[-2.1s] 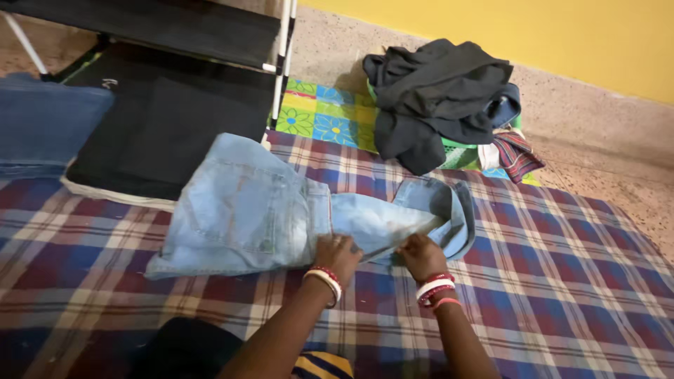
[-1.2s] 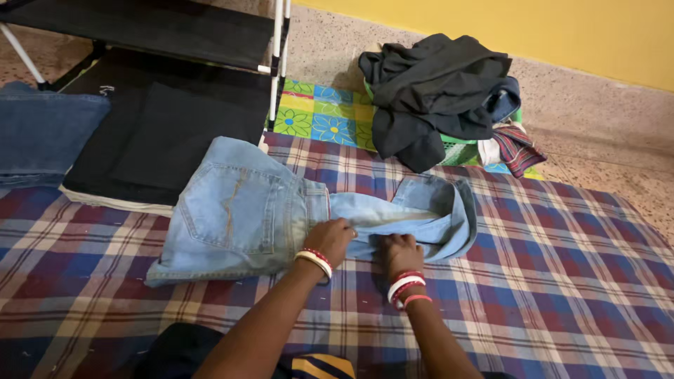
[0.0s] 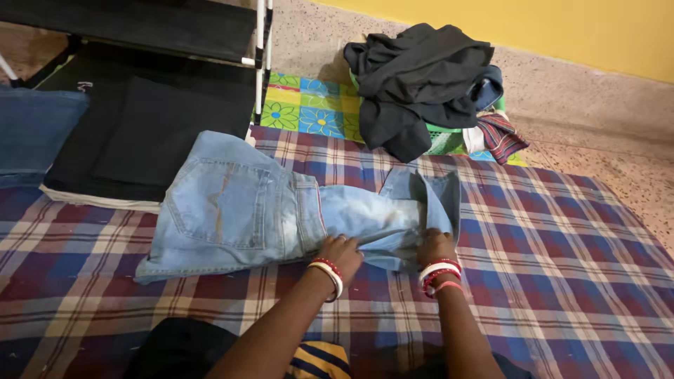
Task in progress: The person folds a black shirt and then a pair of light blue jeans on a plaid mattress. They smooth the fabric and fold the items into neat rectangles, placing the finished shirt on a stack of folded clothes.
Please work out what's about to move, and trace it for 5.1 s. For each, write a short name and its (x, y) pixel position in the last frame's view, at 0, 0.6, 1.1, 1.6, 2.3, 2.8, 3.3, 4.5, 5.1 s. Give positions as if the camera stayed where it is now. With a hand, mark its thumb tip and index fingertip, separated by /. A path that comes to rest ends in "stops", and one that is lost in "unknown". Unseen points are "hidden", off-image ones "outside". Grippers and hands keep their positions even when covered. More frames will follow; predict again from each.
light blue jeans: (305, 217) (310, 221) (304, 224) (311, 223) (315, 224) stops
left hand: (351, 262)/(353, 259) (396, 261)/(400, 233) (414, 256)/(412, 236) (402, 279)/(414, 264) (371, 269)/(381, 251) (363, 260)/(371, 249) (367, 275)/(376, 258) (299, 244)/(302, 227) (304, 247)/(318, 238)
right hand: (424, 243)/(426, 231) (429, 229)/(448, 225) (453, 211)/(448, 229) (451, 241)/(485, 244) (450, 232)/(460, 239) (467, 234)/(483, 218) (487, 246)/(511, 246) (369, 236)/(373, 228) (337, 263)/(332, 247)

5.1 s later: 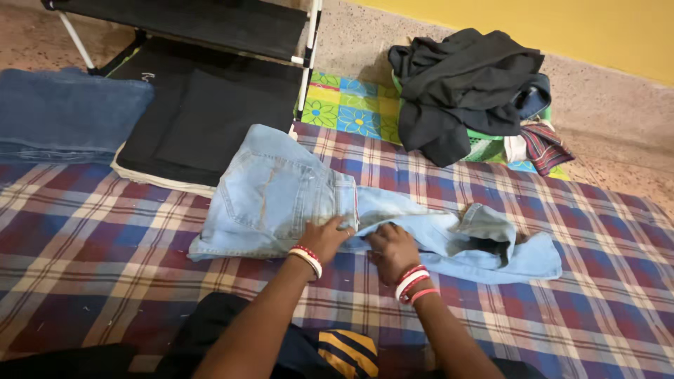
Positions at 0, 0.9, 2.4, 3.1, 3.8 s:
left hand: (339, 238)/(353, 231) (331, 241)/(339, 226) (300, 244)/(317, 233) (251, 235)/(267, 222) (268, 224)/(240, 204)
right hand: (370, 256)/(367, 240) (377, 237)/(372, 231) (380, 265)/(379, 251) (332, 255)/(325, 233) (292, 256)/(290, 222)

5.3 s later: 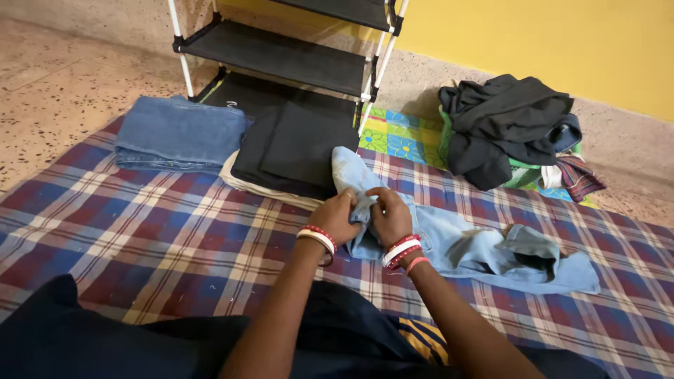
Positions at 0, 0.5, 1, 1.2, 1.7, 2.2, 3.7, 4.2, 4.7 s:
light blue jeans: (419, 232) (418, 230) (418, 227) (419, 230) (419, 229) (417, 228) (417, 229) (413, 222) (408, 224)
left hand: (361, 223)/(352, 202) (343, 205)/(346, 193) (352, 203)/(351, 196) (350, 203)/(353, 194) (360, 209)/(350, 195) (351, 214)/(347, 198) (331, 219)/(323, 192) (324, 199)/(328, 179) (333, 211)/(330, 189)
right hand: (376, 205)/(370, 193) (365, 216)/(365, 196) (368, 210)/(365, 193) (367, 212)/(368, 198) (366, 205)/(362, 198) (353, 223)/(352, 205) (362, 236)/(362, 218) (382, 234)/(390, 218) (391, 239)/(402, 225)

